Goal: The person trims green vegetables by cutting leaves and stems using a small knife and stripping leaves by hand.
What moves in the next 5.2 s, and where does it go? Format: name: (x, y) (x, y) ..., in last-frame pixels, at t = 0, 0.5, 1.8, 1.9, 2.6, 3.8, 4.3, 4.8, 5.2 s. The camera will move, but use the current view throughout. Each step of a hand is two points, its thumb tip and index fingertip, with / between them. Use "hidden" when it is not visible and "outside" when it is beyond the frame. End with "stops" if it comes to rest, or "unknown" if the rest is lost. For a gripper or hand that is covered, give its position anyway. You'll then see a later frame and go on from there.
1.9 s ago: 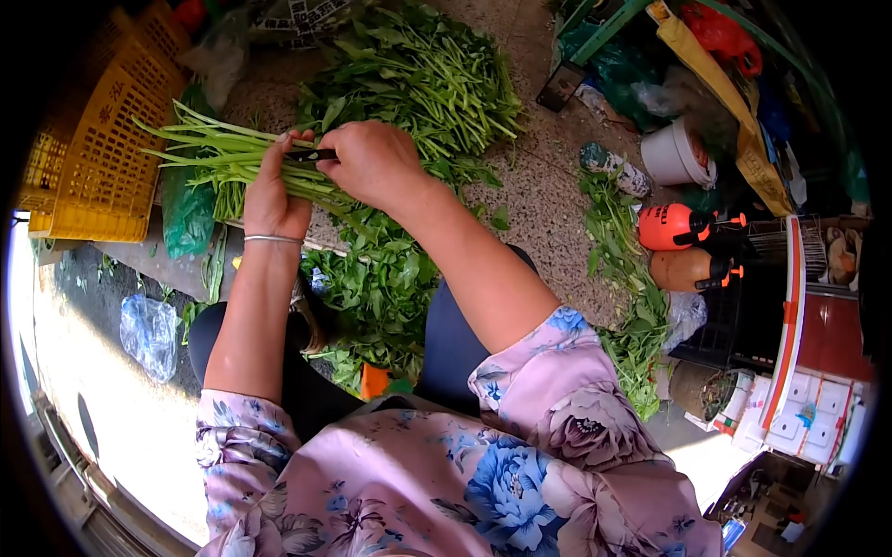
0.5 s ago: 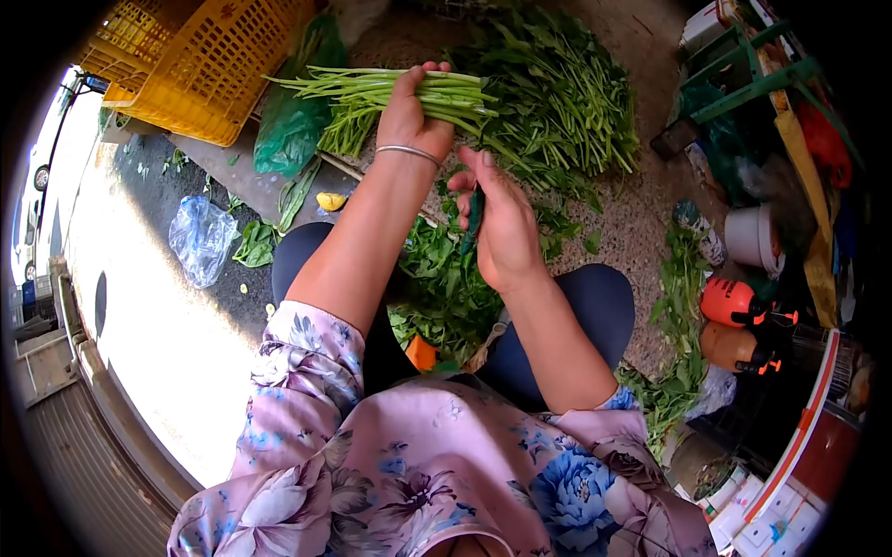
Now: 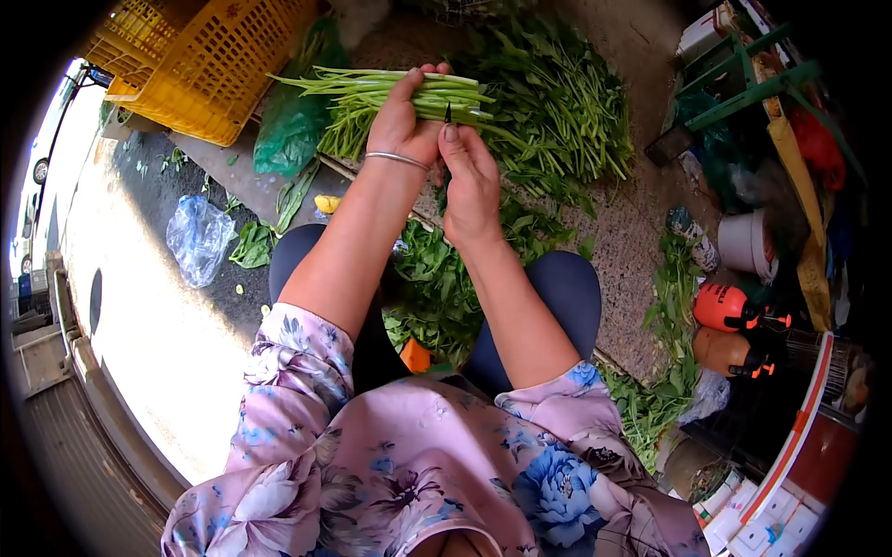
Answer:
small green-handled knife: (447, 123) (449, 101) (505, 110) (505, 109) (507, 129) (483, 208) (485, 204) (481, 160) (477, 193)
thick bundle of trimmed green stems: (393, 93) (400, 85) (427, 94) (428, 97) (410, 111) (387, 102) (369, 95) (383, 90) (300, 56)
left hand: (418, 70)/(426, 70) (405, 64)/(418, 59) (457, 83)/(467, 79) (457, 85)/(467, 81) (450, 102)/(459, 97) (409, 82)/(419, 80) (406, 92)/(415, 92) (415, 92)/(424, 93) (322, 60)/(323, 63)
right hand: (454, 126)/(434, 135) (455, 114)/(443, 99) (507, 122)/(510, 93) (507, 122)/(512, 95) (511, 143)/(511, 118) (480, 164)/(469, 172) (465, 202)/(467, 203) (449, 159)/(441, 156) (443, 192)/(441, 190)

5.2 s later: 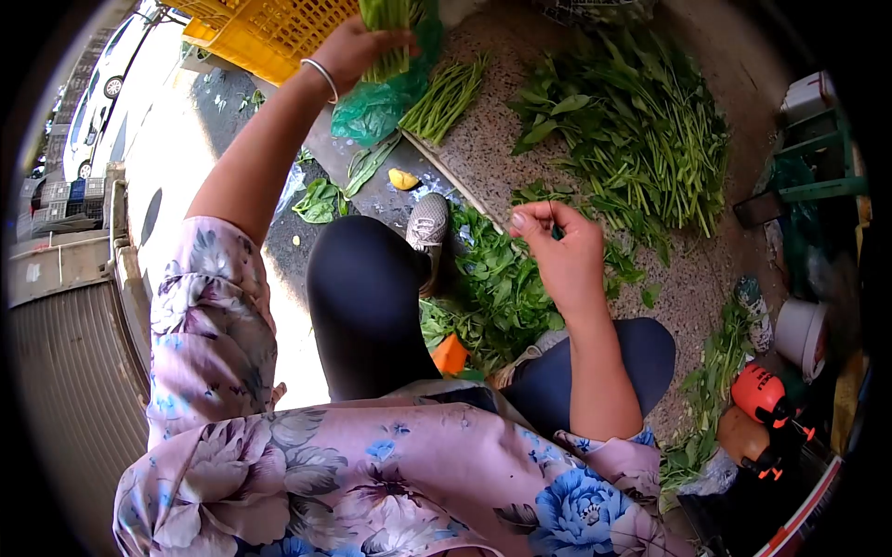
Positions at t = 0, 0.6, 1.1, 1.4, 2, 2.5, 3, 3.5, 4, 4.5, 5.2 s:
small green-handled knife: (555, 227) (550, 234) (554, 238) (550, 237) (538, 258) (606, 224) (599, 229) (613, 371) (561, 343) (582, 318) (597, 314)
thick bundle of trimmed green stems: (387, 28) (448, 102) stops
bunch of long green stalks: hidden hidden hidden hidden hidden hidden (575, 176) (609, 259) (579, 214) (569, 235) (531, 277)
left hand: (410, 38)/(411, 40) (440, 119)/(426, 112) (446, 106)/(424, 92) (439, 96)/(419, 86) (542, 132)/(540, 109) (536, 267)/(534, 245) (531, 251)/(538, 234) (566, 277)/(587, 264) (575, 239)/(592, 227) (559, 255)/(567, 241) (520, 285)/(527, 272)
right hand: (518, 217)/(517, 214) (515, 229)/(517, 228) (519, 233)/(523, 231) (515, 232)/(518, 232) (530, 263)/(534, 259) (606, 230)/(618, 215) (587, 232)/(595, 235) (604, 368)/(594, 362) (535, 328)/(543, 319) (610, 291)/(599, 264) (617, 293)/(592, 283)

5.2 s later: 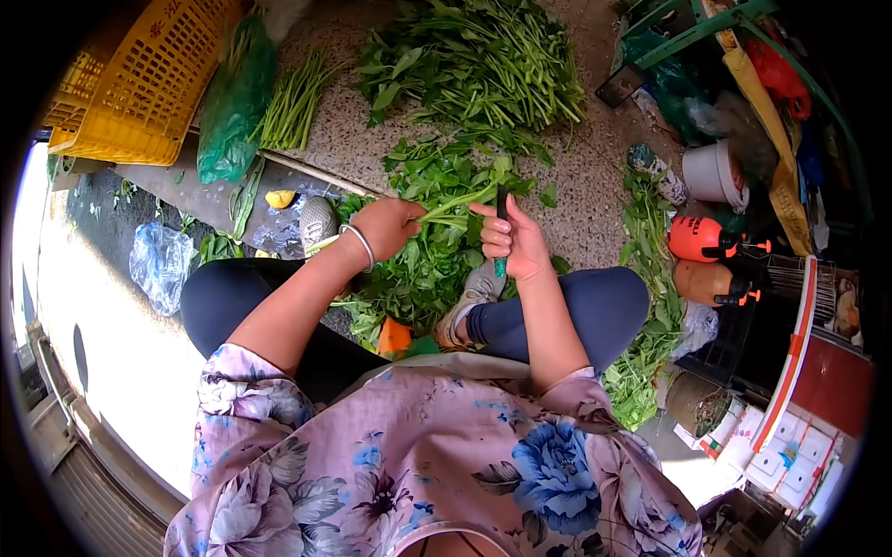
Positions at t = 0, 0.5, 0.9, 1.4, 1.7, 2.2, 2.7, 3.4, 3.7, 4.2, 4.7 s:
small green-handled knife: (502, 223) (492, 170) (486, 142) (522, 185) (494, 249) (489, 214) (468, 130) (516, 140) (511, 144) (510, 192) (517, 213)
bunch of long green stalks: (425, 217) (366, 172) (342, 174) (363, 184) (402, 193) (399, 156) (400, 157) (414, 178) (414, 178) (410, 184) (399, 187)
few leafy green stalks: hidden hidden hidden (450, 133) (438, 151) hidden hidden hidden hidden hidden hidden
left hand: (418, 228)/(419, 215) (383, 174)/(378, 165) (353, 143)/(358, 143) (368, 146)/(380, 149) (419, 146)/(430, 151) (426, 156)/(413, 141) (423, 161)/(408, 146) (428, 197)/(422, 179) (427, 193)/(420, 178) (423, 191)/(417, 179) (411, 204)/(406, 189)
right hand: (510, 196)/(484, 198) (471, 182)/(487, 172) (485, 148)/(495, 138) (504, 176)/(504, 181) (471, 240)/(470, 238) (482, 175)/(477, 160) (465, 138)/(470, 119) (518, 117)/(480, 126) (508, 121)/(489, 131) (494, 181)/(484, 196) (490, 208)/(487, 206)

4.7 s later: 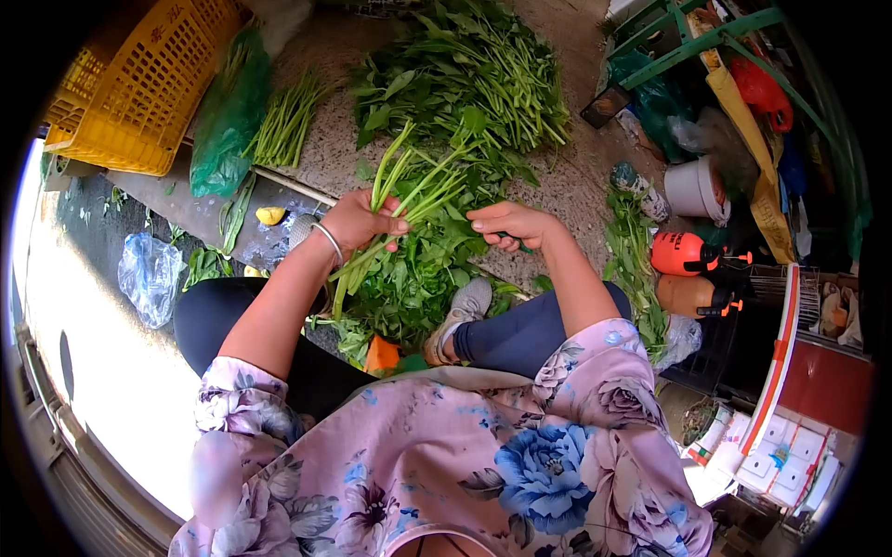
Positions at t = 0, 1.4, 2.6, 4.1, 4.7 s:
small green-handled knife: (505, 234) (468, 205) (467, 196) hidden hidden
bunch of long green stalks: (393, 209) (374, 158) (370, 162) (356, 171) (386, 184)
single leafy green stalk: hidden (416, 153) (406, 193) hidden hidden
left hand: (404, 226)/(399, 211) (421, 166)/(411, 164) (414, 173)/(408, 174) (381, 162)/(379, 165) (415, 175)/(415, 168)
right hand: (479, 229)/(475, 227) (439, 210)/(446, 201) (467, 155)/(462, 143) (433, 161)/(436, 159) (426, 185)/(431, 184)

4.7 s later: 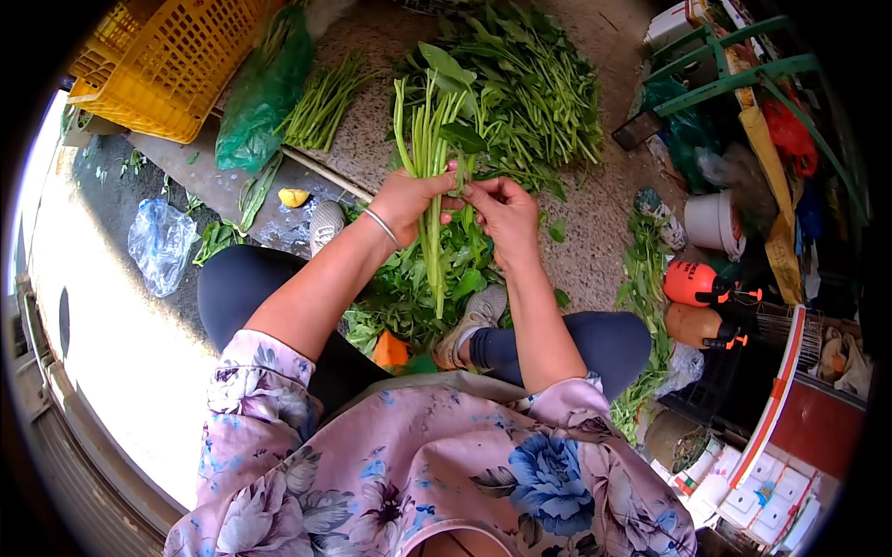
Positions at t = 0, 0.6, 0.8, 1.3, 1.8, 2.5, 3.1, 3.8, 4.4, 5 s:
small green-handled knife: hidden (520, 186) (519, 183) hidden hidden (475, 217) (482, 227) (478, 242) (475, 253) (471, 178)
bunch of long green stalks: (428, 181) (420, 170) (424, 177) (411, 178) (404, 181) (398, 171) (370, 158) (395, 149) (367, 160) (371, 146)
left hand: (459, 176)/(458, 169) (454, 191)/(447, 181) (448, 204)/(442, 193) (438, 189)/(439, 186) (431, 180)/(432, 178) (421, 155)/(419, 152) (391, 135)/(386, 132) (422, 154)/(413, 144) (364, 127)/(372, 126) (407, 134)/(406, 140)
right hand: (468, 187)/(472, 187) (524, 153)/(491, 151) (516, 159)/(487, 162) (484, 192)/(483, 168) (457, 208)/(468, 179) (475, 193)/(460, 195) (500, 208)/(474, 193) (460, 176)/(459, 187) (484, 215)/(475, 221) (514, 163)/(478, 157)

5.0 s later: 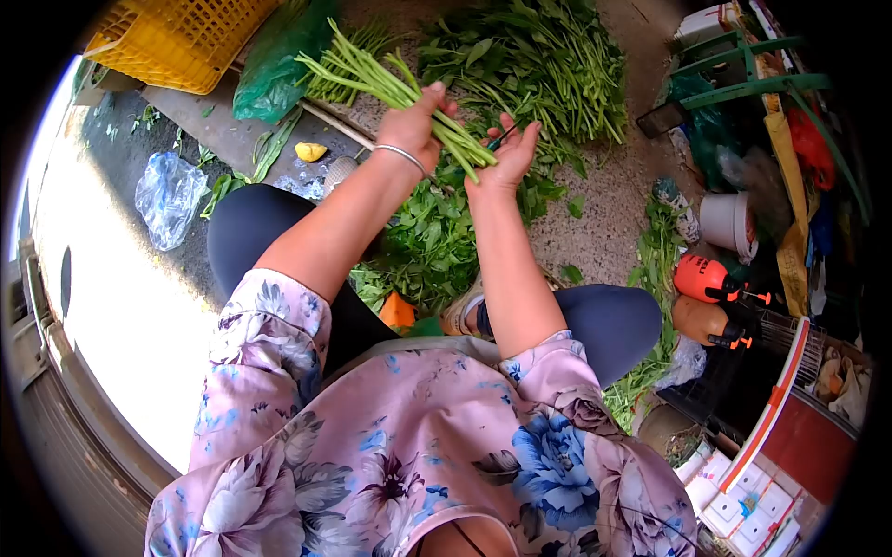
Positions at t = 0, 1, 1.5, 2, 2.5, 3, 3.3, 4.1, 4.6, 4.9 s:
small green-handled knife: (499, 138) (477, 124) (452, 135) (531, 132) (546, 188) (501, 217) (490, 226) (530, 165) (544, 191) (520, 143)
bunch of long green stalks: (401, 95) (395, 79) (369, 87) (365, 77) (424, 105) (457, 101) (462, 108) (460, 104) (440, 146) (378, 112)
thick pale green stalk: hidden hidden hidden hidden (497, 132) (491, 120) (489, 109) (498, 101) hidden hidden
left hand: (440, 86)/(438, 92) (428, 64)/(439, 77) (403, 80)/(405, 87) (401, 72)/(405, 81) (451, 116)/(452, 121) (495, 135)/(483, 119) (492, 153)/(483, 138) (486, 144)/(482, 134) (444, 191)/(440, 179) (402, 138)/(401, 133)
right hand: (545, 128)/(508, 119) (482, 110)/(482, 93) (457, 140)/(445, 137) (527, 138)/(538, 130) (525, 179)/(523, 180) (504, 226)/(494, 204) (488, 230)/(480, 215) (534, 134)/(523, 122) (537, 147)/(521, 147) (502, 176)/(505, 160)

